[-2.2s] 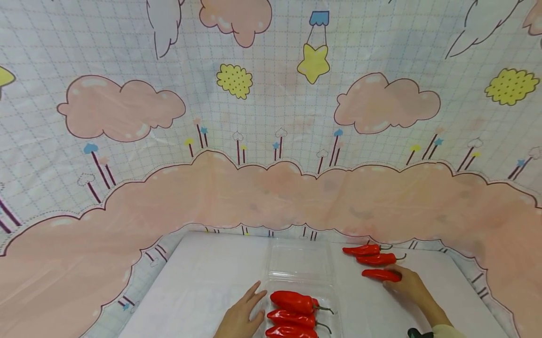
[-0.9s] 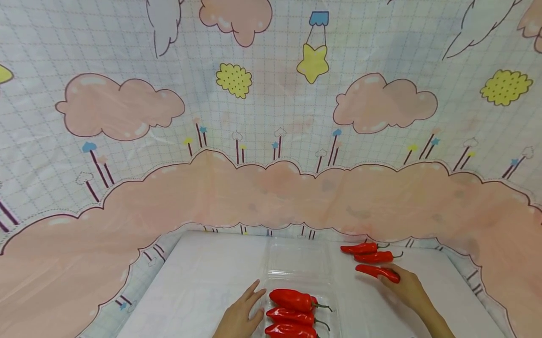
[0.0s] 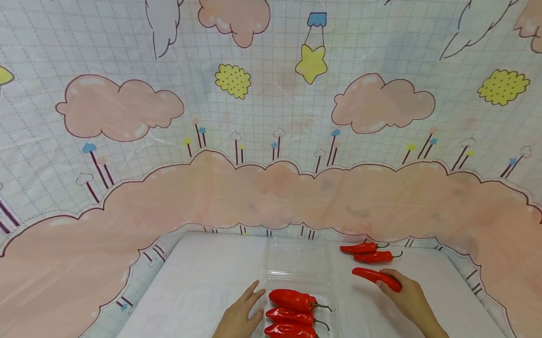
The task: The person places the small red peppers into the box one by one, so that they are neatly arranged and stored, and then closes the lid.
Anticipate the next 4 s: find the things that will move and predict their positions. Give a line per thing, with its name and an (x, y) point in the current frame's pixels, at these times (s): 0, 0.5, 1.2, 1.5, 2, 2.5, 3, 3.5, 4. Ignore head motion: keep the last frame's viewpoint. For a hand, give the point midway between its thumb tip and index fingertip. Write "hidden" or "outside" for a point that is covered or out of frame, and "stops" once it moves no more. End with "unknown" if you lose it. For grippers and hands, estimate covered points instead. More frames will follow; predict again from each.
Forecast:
red pepper: (377, 277) (368, 277) (354, 280) (350, 281) (343, 287) (335, 292) (325, 297) (314, 302) (304, 308)
right hand: (371, 276) (361, 276) (347, 279) (343, 280) (336, 286) (327, 290) (316, 295) (306, 301) (298, 307)

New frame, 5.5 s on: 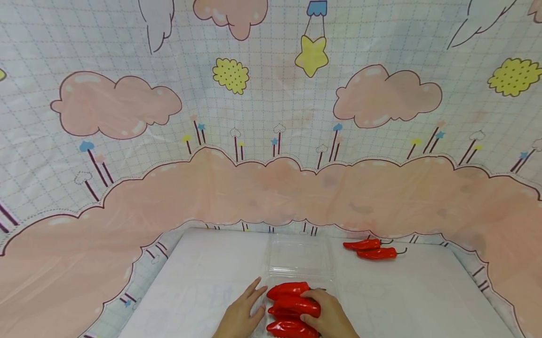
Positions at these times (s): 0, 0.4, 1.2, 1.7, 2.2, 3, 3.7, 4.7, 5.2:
right hand: (293, 308) (293, 308) (294, 302) (299, 298) (307, 291) (324, 279) (337, 280) (354, 272) (361, 265)

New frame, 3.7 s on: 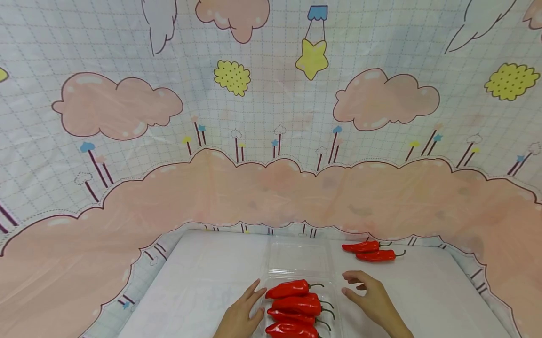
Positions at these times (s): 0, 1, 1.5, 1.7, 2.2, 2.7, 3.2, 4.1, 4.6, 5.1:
right hand: (336, 282) (353, 274) (360, 267) (362, 265) (368, 259) (370, 255) (370, 254) (370, 258) (370, 263) (370, 267)

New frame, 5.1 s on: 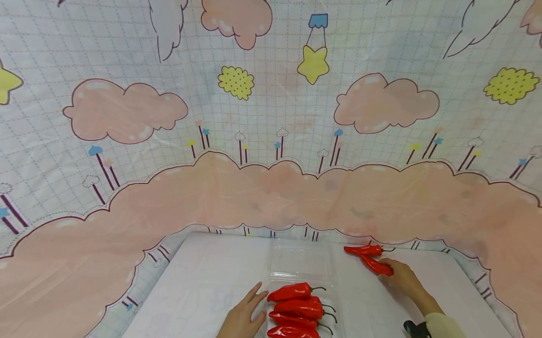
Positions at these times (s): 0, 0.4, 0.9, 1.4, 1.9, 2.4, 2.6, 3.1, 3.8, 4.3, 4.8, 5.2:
red pepper: (377, 267) (378, 266) (376, 267) (376, 269) (376, 274) (372, 279) (369, 281) (361, 286) (356, 288) (350, 291) (342, 290) (332, 291)
right hand: (373, 270) (373, 269) (372, 271) (372, 274) (371, 278) (366, 283) (362, 284) (354, 289) (349, 292) (342, 294) (334, 293) (325, 294)

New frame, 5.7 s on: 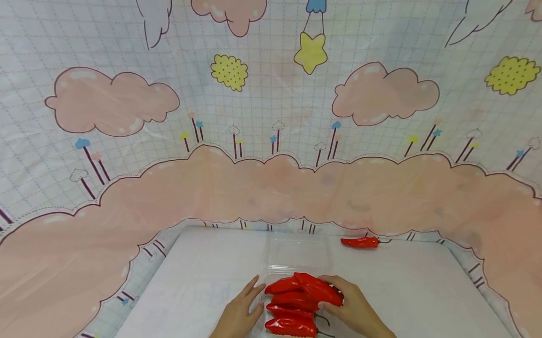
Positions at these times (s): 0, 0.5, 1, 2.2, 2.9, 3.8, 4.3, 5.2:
red pepper: (318, 289) (312, 298) (303, 303) (295, 318) stops
right hand: (311, 290) (304, 298) (298, 306) (295, 316) (297, 316) (316, 296) (326, 285) (338, 272)

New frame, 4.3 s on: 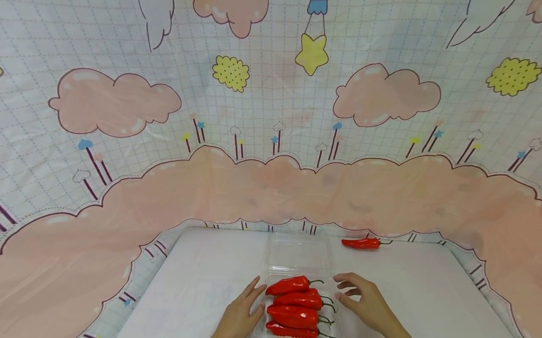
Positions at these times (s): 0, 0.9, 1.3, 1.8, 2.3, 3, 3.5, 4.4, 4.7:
right hand: (327, 286) (339, 273) (344, 269) (351, 262) (360, 255) (368, 251) (369, 246) (362, 242) (359, 241)

